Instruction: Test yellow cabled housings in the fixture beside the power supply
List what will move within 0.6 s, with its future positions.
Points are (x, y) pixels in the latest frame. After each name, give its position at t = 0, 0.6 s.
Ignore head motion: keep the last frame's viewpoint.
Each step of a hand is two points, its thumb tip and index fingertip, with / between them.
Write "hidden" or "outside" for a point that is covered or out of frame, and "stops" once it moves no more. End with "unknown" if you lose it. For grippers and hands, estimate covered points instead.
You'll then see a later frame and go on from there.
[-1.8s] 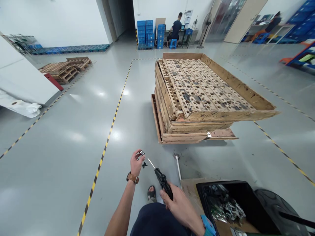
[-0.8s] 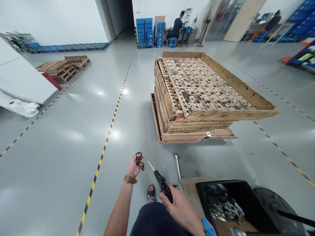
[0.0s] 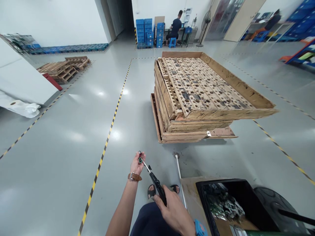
black air blow gun: (157, 185) (163, 182)

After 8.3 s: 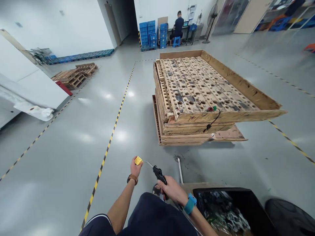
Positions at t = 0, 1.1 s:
left hand: (142, 162)/(136, 157) (140, 156)/(138, 155)
right hand: (157, 181)/(160, 185) (151, 183)/(151, 189)

